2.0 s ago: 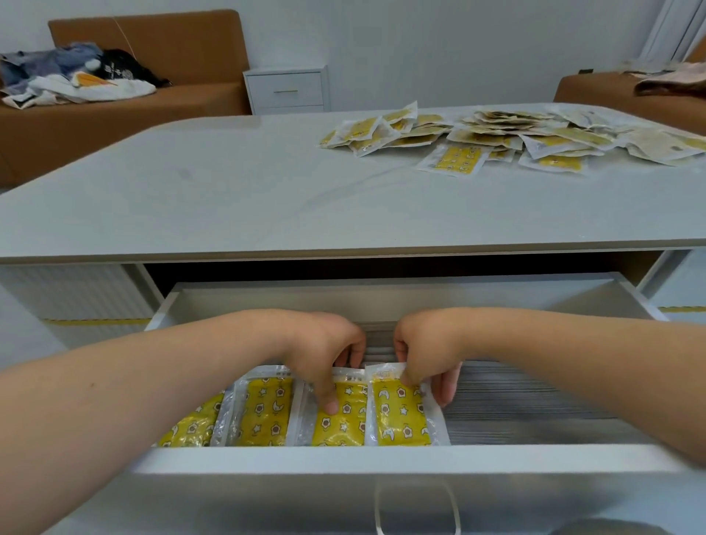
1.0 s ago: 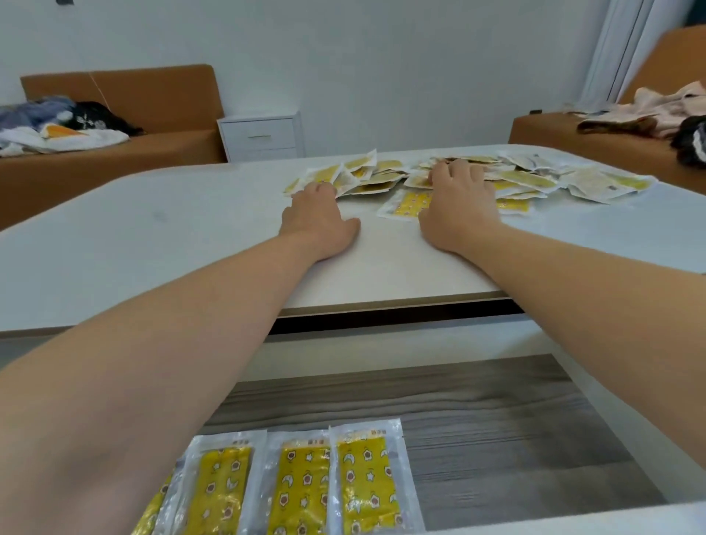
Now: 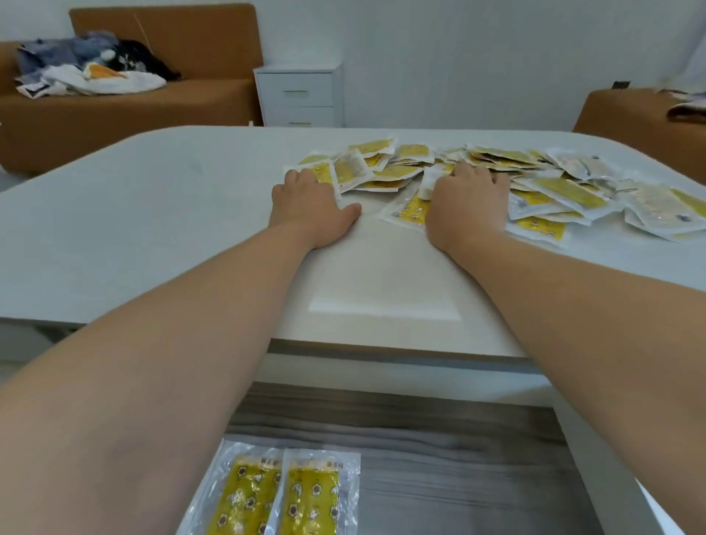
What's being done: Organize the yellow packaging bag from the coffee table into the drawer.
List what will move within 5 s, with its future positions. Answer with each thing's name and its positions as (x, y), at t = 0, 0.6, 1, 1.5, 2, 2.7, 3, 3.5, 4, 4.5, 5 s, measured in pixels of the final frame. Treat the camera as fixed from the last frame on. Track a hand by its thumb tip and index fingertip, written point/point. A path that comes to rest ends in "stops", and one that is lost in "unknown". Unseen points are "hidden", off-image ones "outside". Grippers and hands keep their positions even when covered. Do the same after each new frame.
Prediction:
yellow packet: (320, 176) (320, 212) (320, 242) (325, 303) (323, 426) (378, 528) (374, 525) outside stops
yellow packet: hidden (378, 241) (408, 245) (427, 290) (451, 400) outside outside outside outside stops
yellow packet: (411, 210) (411, 210) (411, 210) (411, 210) (411, 210) (411, 210) (411, 210) (411, 210) (411, 210) (431, 216) (430, 225)
yellow packet: (541, 227) (541, 227) (541, 227) (541, 227) (541, 227) (541, 227) (541, 227) (541, 227) (541, 227) (526, 222) (523, 225)
left hand: (358, 204)/(325, 199) (326, 208)/(322, 207) (314, 243)/(315, 243) (340, 296)/(315, 251) (346, 356)/(349, 338) (380, 480)/(389, 453) (365, 483)/(389, 446) (377, 464)/(400, 439) (424, 304)/(421, 316) (445, 231)/(418, 201) (424, 234)/(413, 206)
right hand: (454, 203)/(449, 199) (397, 215)/(415, 235) (406, 240)/(437, 223) (407, 283)/(450, 232) (453, 345)/(444, 303) (460, 488)/(447, 464) (452, 496)/(438, 468) (439, 478)/(429, 442) (524, 318)/(502, 345) (517, 224)/(556, 188) (518, 221)/(553, 206)

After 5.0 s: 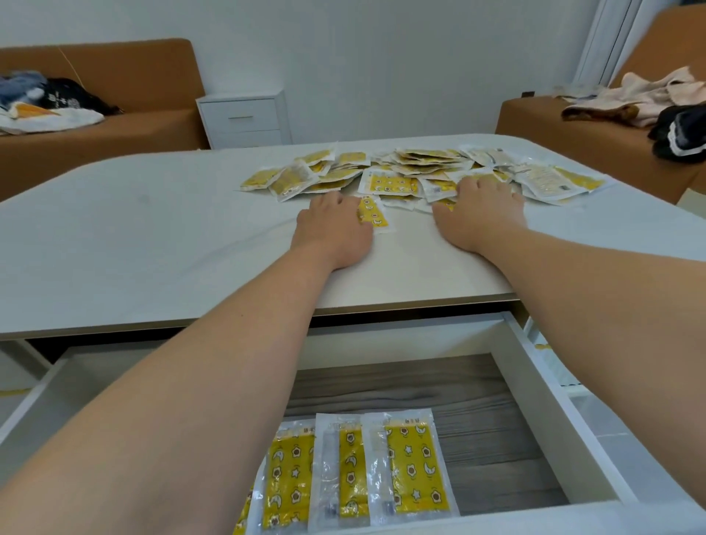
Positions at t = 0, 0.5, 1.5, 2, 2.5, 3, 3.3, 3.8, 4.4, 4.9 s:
yellow packet: (370, 213) (377, 221) (355, 277) (433, 425) (445, 451) (443, 462) (446, 465) stops
yellow packet: (446, 205) (447, 222) (452, 269) (497, 275) (511, 401) (509, 453) stops
yellow packet: hidden hidden (442, 207) (442, 207) (442, 207) (442, 207) (442, 207) (442, 207) (458, 217) (480, 223)
left hand: (365, 220)/(354, 199) (375, 220)/(352, 204) (355, 268)/(359, 243) (433, 410)/(429, 394) (438, 437)/(429, 397) (429, 439)/(438, 407) (433, 411)/(442, 389) (450, 209)/(449, 201) (480, 212)/(452, 208) (478, 200)/(456, 225)
right hand: (439, 201)/(466, 187) (466, 196)/(488, 189) (439, 288)/(452, 259) (451, 242)/(453, 246) (520, 379)/(494, 366) (483, 417)/(482, 402) (520, 358)/(494, 376) (527, 220)/(541, 200) (530, 196)/(538, 192) (575, 200)/(556, 162)

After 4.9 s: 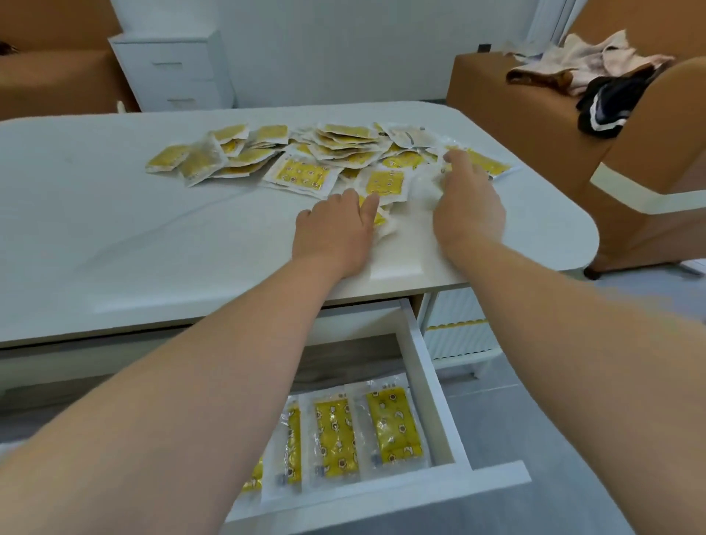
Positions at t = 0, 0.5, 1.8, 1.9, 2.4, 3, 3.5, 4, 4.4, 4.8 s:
yellow packet: (376, 218) (327, 284) (298, 426) (294, 432) (304, 441) (314, 440) (325, 439) (309, 448) (344, 435) (341, 445)
yellow packet: (443, 176) (403, 312) (373, 404) (372, 406) (373, 421) (374, 429) (383, 428) (382, 429) (396, 433) (397, 439)
left hand: (371, 197)/(354, 219) (335, 282)/(302, 236) (292, 397)/(302, 385) (290, 399)/(301, 385) (282, 408)/(304, 376) (280, 410)/(311, 379) (302, 426)/(322, 396) (278, 418)/(296, 404) (320, 415)/(334, 388) (314, 405)/(325, 390)
right hand: (462, 196)/(450, 156) (413, 279)/(425, 272) (383, 365)/(366, 358) (374, 371)/(359, 358) (381, 388)/(360, 375) (387, 399)/(376, 396) (391, 391)/(375, 384) (392, 391)/(375, 384) (390, 385)/(370, 370) (390, 370)/(366, 362)

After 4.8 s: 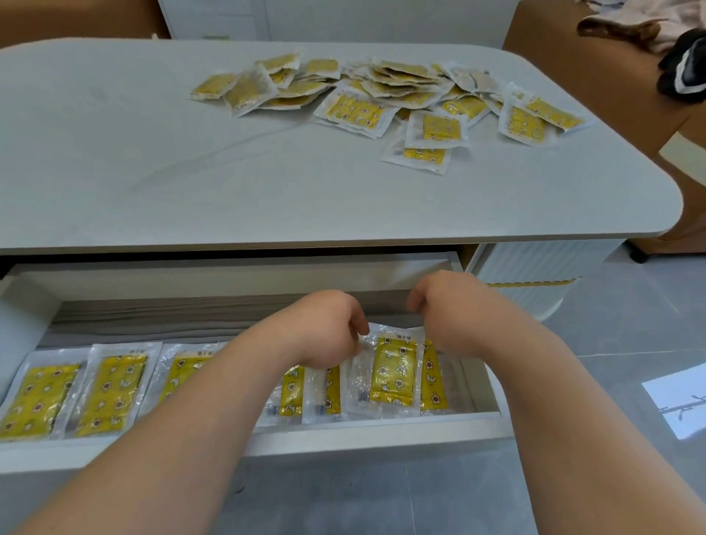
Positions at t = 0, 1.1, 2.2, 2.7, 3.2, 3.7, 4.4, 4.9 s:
yellow packet: (355, 110) (368, 133) (268, 372) (278, 368) (289, 379) stops
yellow packet: (439, 128) (436, 142) (392, 315) (363, 352) (350, 370) (353, 375) stops
yellow packet: hidden hidden (341, 115) (341, 115) (341, 115) (341, 115) (341, 115) (358, 118)
left hand: (361, 342)/(370, 330) (384, 135)/(353, 126) (274, 333)/(301, 319) (284, 334)/(301, 316) (281, 339)/(306, 323) (282, 337)/(310, 324) (315, 230)/(307, 251) (375, 139)/(355, 123)
right hand: (439, 317)/(412, 308) (433, 140)/(455, 136) (409, 309)/(399, 269) (382, 338)/(355, 302) (361, 353)/(344, 316) (370, 360)/(351, 332) (385, 244)/(370, 254) (419, 126)/(443, 127)

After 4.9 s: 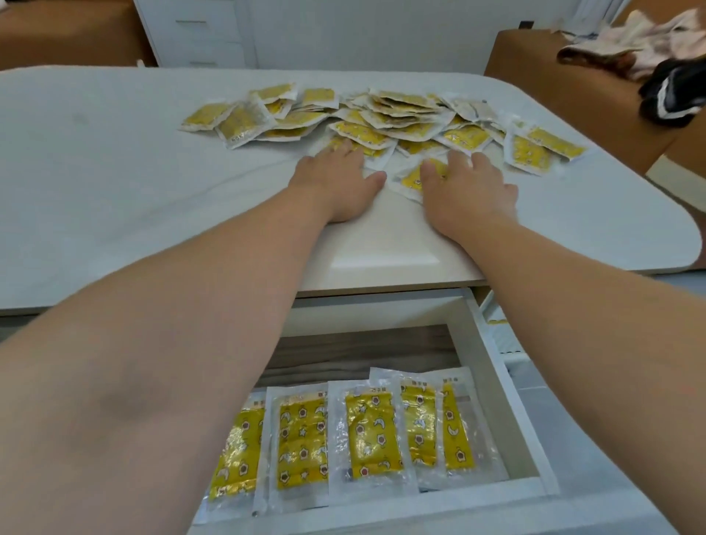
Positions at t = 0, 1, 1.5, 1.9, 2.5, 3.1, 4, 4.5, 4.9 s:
yellow packet: (362, 151) (336, 251) (337, 263) (350, 275) (242, 457) (257, 439) (244, 447) stops
yellow packet: (421, 176) (410, 258) (409, 282) (399, 305) (364, 388) (319, 421) (306, 438) stops
left hand: (382, 172)/(357, 154) (317, 252)/(303, 260) (337, 275)/(307, 213) (340, 304)/(322, 197) (263, 433)/(260, 406) (252, 394)/(268, 373) (231, 371)/(252, 374) (243, 227)/(265, 210) (289, 161)/(238, 119)
right hand: (428, 160)/(450, 159) (420, 262)/(436, 200) (410, 284)/(420, 215) (398, 281)/(387, 240) (355, 360)/(326, 358) (339, 396)/(292, 389) (339, 375)/(297, 363) (373, 260)/(338, 257) (379, 161)/(397, 103)

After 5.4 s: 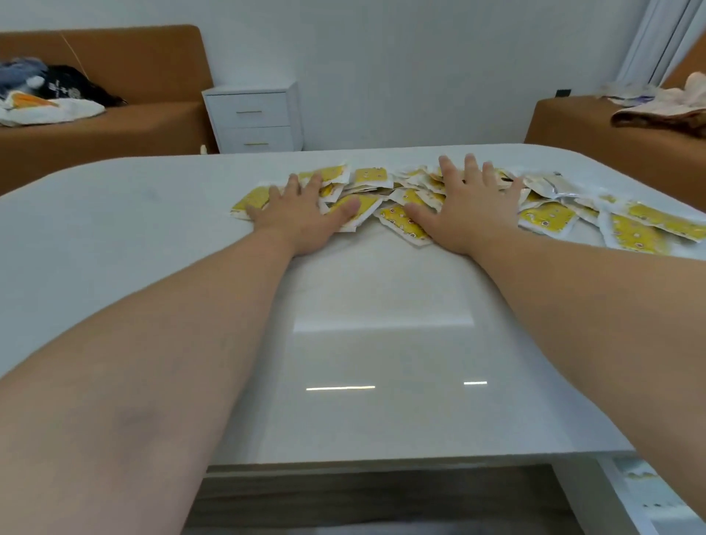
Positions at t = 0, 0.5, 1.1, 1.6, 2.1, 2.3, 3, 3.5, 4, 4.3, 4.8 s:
yellow packet: hidden hidden hidden (322, 317) (305, 321) (285, 345) outside outside outside outside outside
yellow packet: hidden (452, 185) (468, 259) (470, 283) (528, 289) (563, 322) outside outside outside outside outside
yellow packet: (254, 200) (267, 207) (256, 283) (242, 306) stops
yellow packet: (323, 175) (339, 190) (365, 269) (365, 288) stops
yellow packet: (353, 207) (365, 225) (382, 323) (376, 344) stops
bunch of yellow packets: (458, 199) (441, 210) (494, 278) (471, 320) stops
left hand: (361, 200)/(319, 174) (368, 232)/(334, 195) (398, 328)/(354, 277) (360, 332)/(298, 281) (305, 339)/(317, 320) (234, 330)/(265, 317) outside/(196, 534) outside outside outside (209, 509)/outside
right hand: (408, 202)/(444, 163) (427, 208)/(428, 190) (413, 298)/(412, 268) (436, 289)/(489, 262) (505, 291)/(538, 233) (532, 306)/(590, 258) (370, 532)/outside outside outside outside outside

